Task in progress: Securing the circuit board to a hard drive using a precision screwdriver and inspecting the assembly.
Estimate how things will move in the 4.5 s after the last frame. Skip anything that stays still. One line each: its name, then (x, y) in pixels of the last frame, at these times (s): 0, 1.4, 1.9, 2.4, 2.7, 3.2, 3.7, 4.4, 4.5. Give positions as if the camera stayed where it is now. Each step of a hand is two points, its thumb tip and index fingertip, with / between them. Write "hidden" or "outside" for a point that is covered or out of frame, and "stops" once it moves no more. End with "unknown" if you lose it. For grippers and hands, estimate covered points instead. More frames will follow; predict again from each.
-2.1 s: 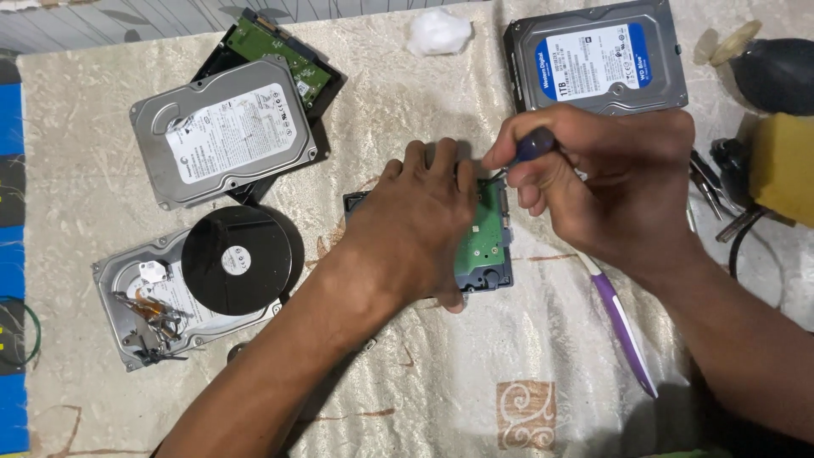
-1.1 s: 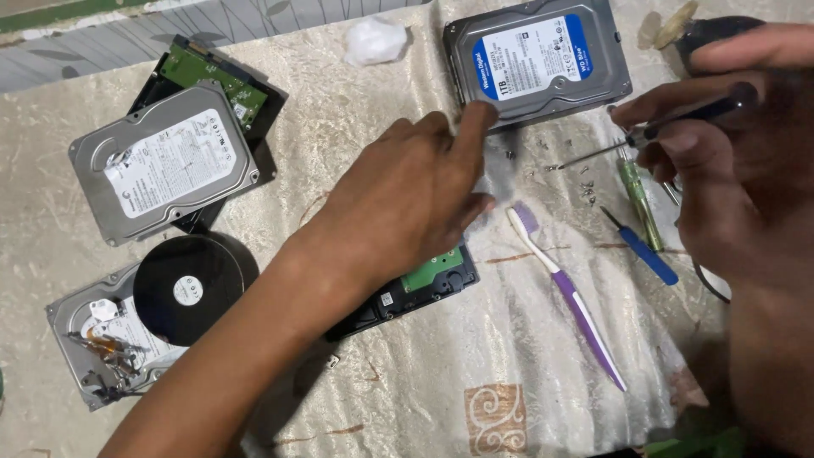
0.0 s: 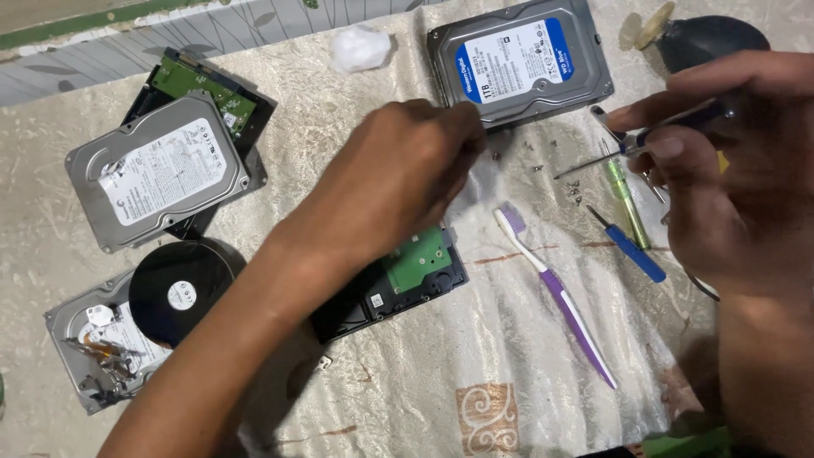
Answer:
black hard drive with green circuit board: (385, 277) (385, 277) (385, 277) (385, 277) (385, 277) (385, 277) (385, 277) (367, 258) (367, 257)
precision screwdriver with dark blue handle: (646, 140) (603, 147) (595, 154) (591, 158) (591, 159) (535, 207) (539, 210) (499, 242) (495, 241)
left hand: (465, 150)/(471, 165) (421, 220)/(422, 220) (431, 246)/(408, 269) (426, 243)/(412, 252) (420, 246)/(423, 252) (427, 252)/(418, 252) (428, 251)/(416, 250) (421, 281)/(427, 240) (423, 284)/(429, 243)
right hand: (661, 114)/(680, 87) (607, 130)/(625, 104) (591, 136)/(605, 116) (583, 141)/(608, 112) (584, 142)/(608, 118) (520, 219)/(502, 191) (513, 221)/(506, 194) (493, 253)/(491, 236) (491, 252)/(492, 241)

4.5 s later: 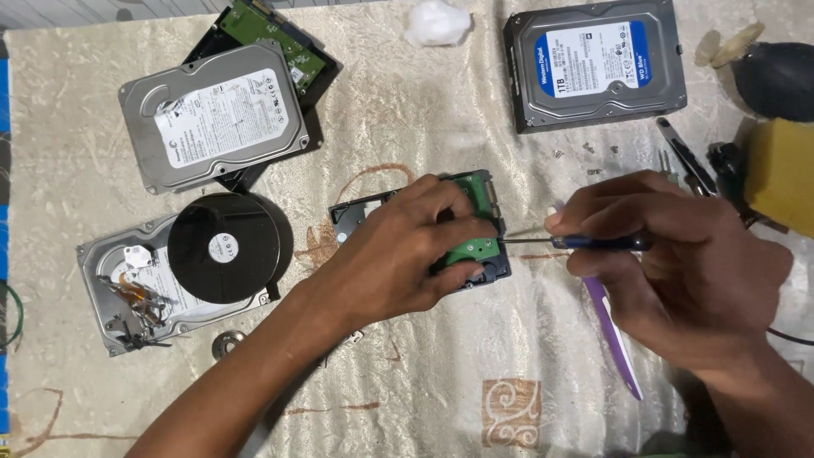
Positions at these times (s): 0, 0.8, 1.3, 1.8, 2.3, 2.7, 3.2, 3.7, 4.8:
precision screwdriver with dark blue handle: (576, 240) (548, 249) (536, 245) (541, 252) (533, 245) (537, 238) (536, 245) (524, 251) (550, 237)
left hand: (480, 274)/(494, 235) (476, 275)/(489, 239) (476, 274)/(488, 239) (531, 276)/(519, 246) (527, 264)/(526, 243) (520, 257)/(533, 238) (522, 267)/(517, 249) (526, 274)/(518, 243) (474, 314)/(483, 172)
right hand: (571, 250)/(573, 239) (539, 262)/(537, 244) (517, 263)/(530, 233) (482, 284)/(556, 227) (533, 281)/(546, 240) (534, 300)/(562, 208) (508, 291)/(604, 261) (514, 284)/(557, 240) (527, 255)/(521, 244)

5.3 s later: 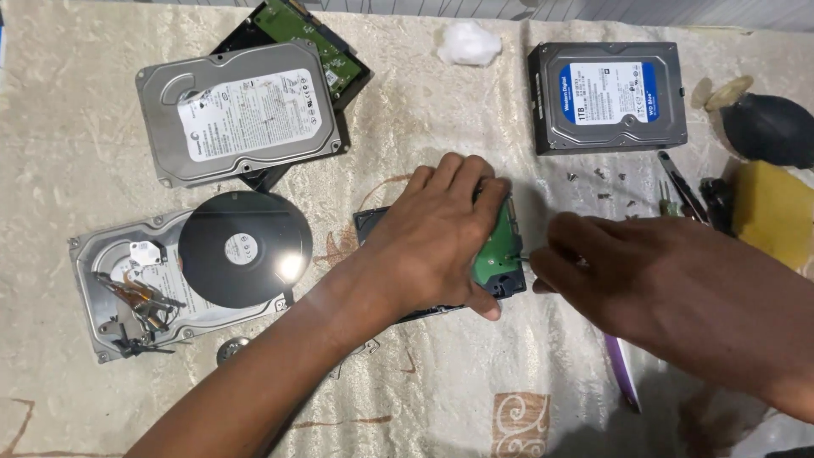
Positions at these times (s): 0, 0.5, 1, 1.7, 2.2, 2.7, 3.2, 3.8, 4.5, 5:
black hard drive with green circuit board: (440, 254) (441, 255) (444, 250) (443, 253) (450, 256) (450, 256) (456, 258) (459, 265) stops
precision screwdriver with dark blue handle: (534, 258) (526, 258) (528, 256) (695, 178) (690, 204) (666, 206) (770, 237) (711, 190) outside (751, 269)
left hand: (494, 320)/(500, 187) (493, 325)/(486, 208) (498, 322)/(473, 233) (500, 289)/(514, 173) (491, 188)/(504, 150) (497, 195)/(501, 164) (511, 204)/(524, 168) (573, 214)/(597, 181) (656, 120)/(708, 120) (579, 210)/(599, 148)
right hand: (609, 270)/(559, 268) (596, 269)/(585, 282) (546, 262)/(578, 267) (703, 224)/(667, 174) (719, 198)/(714, 269) (694, 219)/(659, 289) outside/(734, 290) (716, 193)/(700, 197) outside (799, 227)/(764, 217)

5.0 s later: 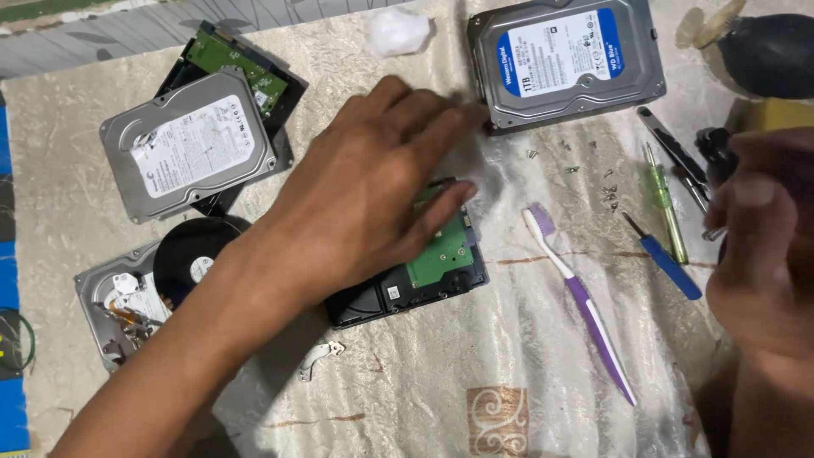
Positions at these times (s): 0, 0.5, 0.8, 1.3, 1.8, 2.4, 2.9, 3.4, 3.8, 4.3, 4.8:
black hard drive with green circuit board: (401, 257) (391, 249) (388, 251) (379, 253) (385, 252) (396, 258) (396, 256) stops
precision screwdriver with dark blue handle: (717, 232) (548, 235) (548, 236) (570, 238) (538, 233) (535, 231) (539, 229) (538, 234) (532, 232) (525, 248) (538, 261)
left hand: (474, 193)/(483, 123) (377, 344)/(352, 178) (370, 335)/(339, 177) (326, 321)/(291, 175) (364, 329)/(323, 184) (360, 331)/(334, 199) (365, 335)/(339, 202) stops
right hand: (767, 175)/(731, 166) (529, 249)/(540, 216) (548, 251)/(548, 217) (547, 242)/(541, 215) (525, 238)/(513, 213) (507, 234)/(510, 212) (514, 231)/(515, 209) (512, 235)/(511, 213) (501, 242)/(511, 211) (497, 243)/(510, 244) (514, 236)/(493, 232)

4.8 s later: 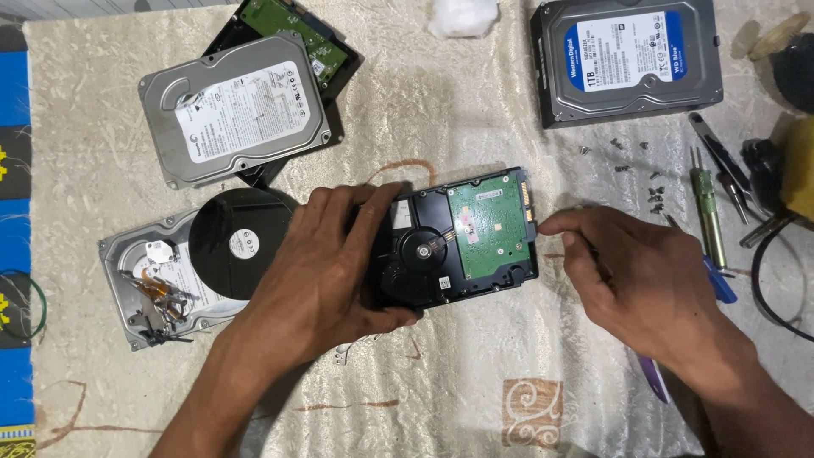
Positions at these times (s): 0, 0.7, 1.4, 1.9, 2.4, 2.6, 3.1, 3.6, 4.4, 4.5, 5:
black hard drive with green circuit board: (446, 243) (467, 261) (468, 263) (475, 260) (481, 255) (490, 254) (475, 282) (476, 280) (474, 279) (473, 278) (480, 260)
precision screwdriver with dark blue handle: (600, 261) (603, 264) (604, 264) (640, 272) (612, 275) (638, 283) (624, 274) (623, 275) (612, 275) (611, 276) (682, 276)
left hand: (412, 324)/(404, 185) (427, 295)/(417, 207) (447, 290)/(426, 208) (424, 272)/(420, 220) (421, 289)/(429, 264) (417, 276)/(420, 242) (404, 255)/(429, 228) (412, 258)/(429, 229) (410, 258)/(427, 234) (408, 262)/(427, 235) (420, 270)/(425, 234)
right hand: (577, 235)/(552, 230) (528, 277)/(567, 239) (531, 275)/(564, 240) (546, 264)/(590, 223) (579, 268)/(578, 244) (563, 258)/(577, 232) (557, 261)/(573, 240) (554, 265)/(575, 231) (546, 264)/(564, 233) (546, 264)/(563, 234) (600, 274)/(625, 203)

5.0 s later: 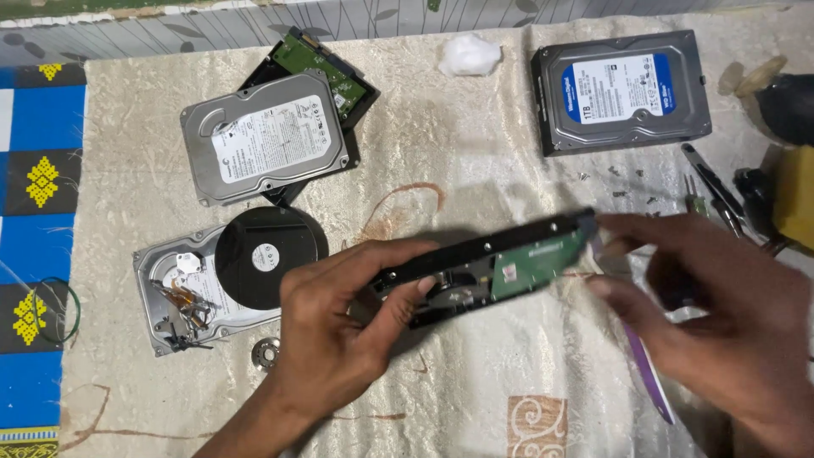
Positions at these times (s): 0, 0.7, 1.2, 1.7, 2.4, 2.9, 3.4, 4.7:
black hard drive with green circuit board: (483, 270) (489, 272) (483, 275) (471, 273) (467, 275) (467, 276) (468, 275) (460, 277)
precision screwdriver with dark blue handle: (674, 290) (635, 295) (612, 298) (577, 309) (569, 313) (573, 313) (571, 310) (562, 308)
left hand: (429, 278)/(434, 246) (459, 355)/(471, 331) (456, 341)/(454, 333) (430, 335)/(444, 330) (426, 347)/(447, 322) (447, 299)/(442, 264) (421, 273)/(432, 240) (448, 264)/(446, 262)
right hand: (598, 288)/(620, 222) (750, 280)/(715, 239) (588, 305)/(594, 277) (556, 323)/(568, 298) (551, 324)/(563, 299) (554, 325)/(563, 298) (555, 325)/(562, 295) (548, 321)/(559, 295)

